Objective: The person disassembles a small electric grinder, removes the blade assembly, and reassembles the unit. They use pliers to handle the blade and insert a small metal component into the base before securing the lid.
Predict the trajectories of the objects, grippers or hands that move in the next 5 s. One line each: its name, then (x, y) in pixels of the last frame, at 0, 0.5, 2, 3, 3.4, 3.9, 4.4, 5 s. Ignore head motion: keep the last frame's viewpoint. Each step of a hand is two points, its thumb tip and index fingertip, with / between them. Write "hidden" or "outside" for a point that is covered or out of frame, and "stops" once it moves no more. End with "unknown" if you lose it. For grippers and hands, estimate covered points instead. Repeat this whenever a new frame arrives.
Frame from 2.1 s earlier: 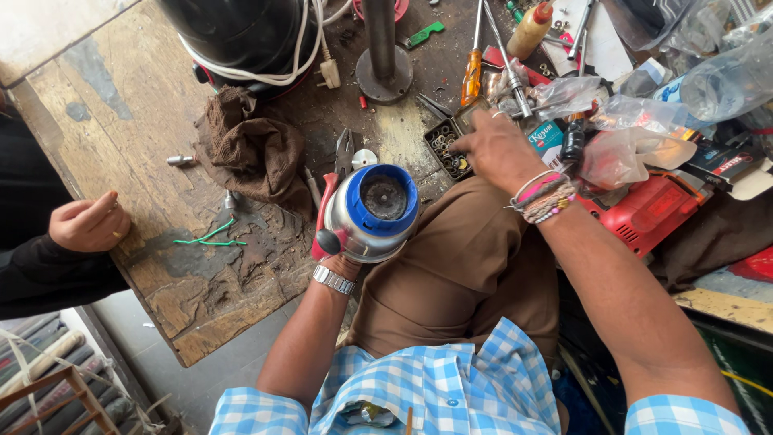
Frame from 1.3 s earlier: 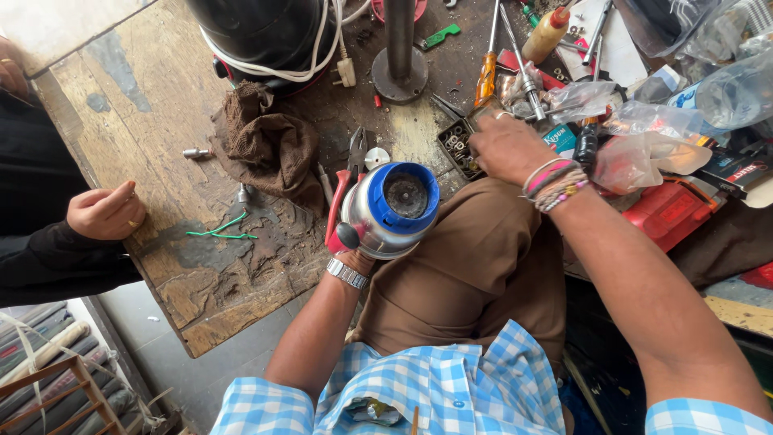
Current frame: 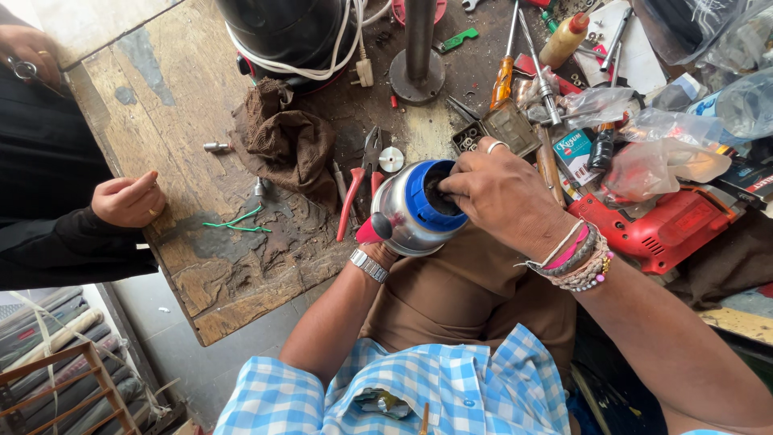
steel grinder jar with blue base and pink handle: (418, 208) (420, 208) (408, 207) (421, 205) (424, 207) (411, 209) (350, 213) (349, 208)
small hinged box of washers: (473, 139) (473, 139) (473, 139) (473, 139) (473, 139) (473, 139) (473, 139) (507, 136)
left hand: (377, 170)/(438, 171) (379, 172)/(436, 172) (389, 171)/(429, 172) (428, 188)/(446, 172) (454, 221)/(454, 181) (390, 175)/(428, 174) (329, 181)/(366, 167) (330, 179)/(364, 167)
right hand: (454, 199)/(446, 192) (522, 154)/(519, 139) (496, 145)/(490, 144) (453, 186)/(452, 172) (455, 198)/(449, 187) (487, 154)/(484, 138) (524, 115)/(553, 88) (511, 114)/(508, 106)

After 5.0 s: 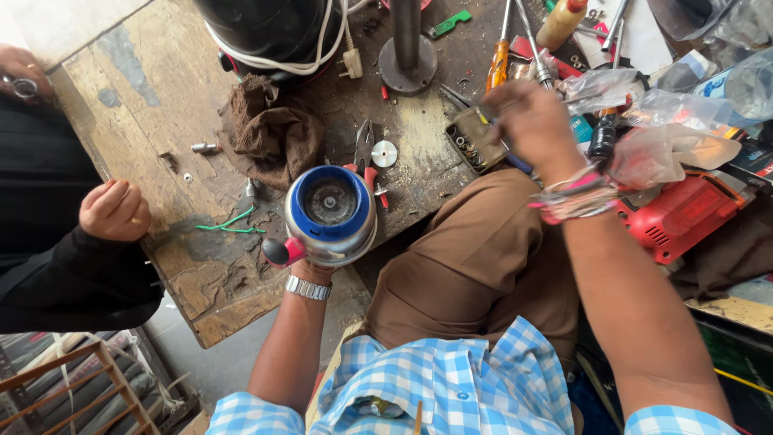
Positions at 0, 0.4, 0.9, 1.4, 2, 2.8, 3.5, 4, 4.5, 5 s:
steel grinder jar with blue base and pink handle: (331, 215) (344, 209) (395, 204) (407, 204) (415, 201) (408, 203) (411, 217) (426, 222) (440, 231) (426, 230)
round white coupler: (384, 153) (378, 163) (407, 197) (429, 196) (441, 182) (446, 197) (466, 206) (475, 214) (460, 219) (476, 213)
left hand: (310, 187)/(343, 172) (319, 182)/(351, 170) (396, 197)/(418, 164) (387, 188)/(424, 164) (376, 169)/(428, 163) (392, 206)/(425, 169) (401, 189)/(440, 179) (418, 195)/(456, 185) (423, 202)/(460, 190) (400, 196)/(438, 183)
right hand: (491, 108)/(488, 100) (387, 157)/(382, 155) (427, 196)/(413, 178) (455, 196)/(434, 188) (507, 150)/(472, 131) (460, 204)/(437, 188) (461, 223)/(458, 189) (473, 224)/(461, 195) (440, 277)/(483, 176) (474, 250)/(472, 199)

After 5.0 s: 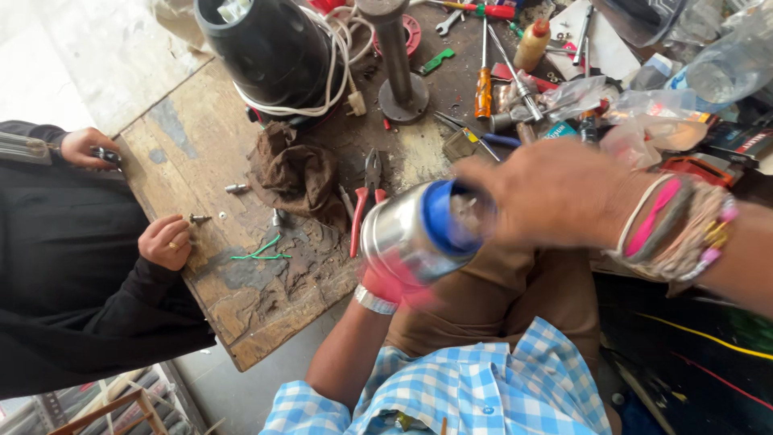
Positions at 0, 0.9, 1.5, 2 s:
steel grinder jar with blue base and pink handle: (423, 233) (426, 234) (421, 230) (378, 233)
round white coupler: (469, 214) (468, 219) (449, 213) (423, 216)
left hand: (398, 207)/(434, 193) (420, 219)/(443, 197) (394, 206)/(430, 188) (359, 211)/(367, 196)
right hand: (461, 241)/(457, 196) (457, 253)/(444, 183) (475, 258)/(419, 170) (412, 252)/(390, 195)

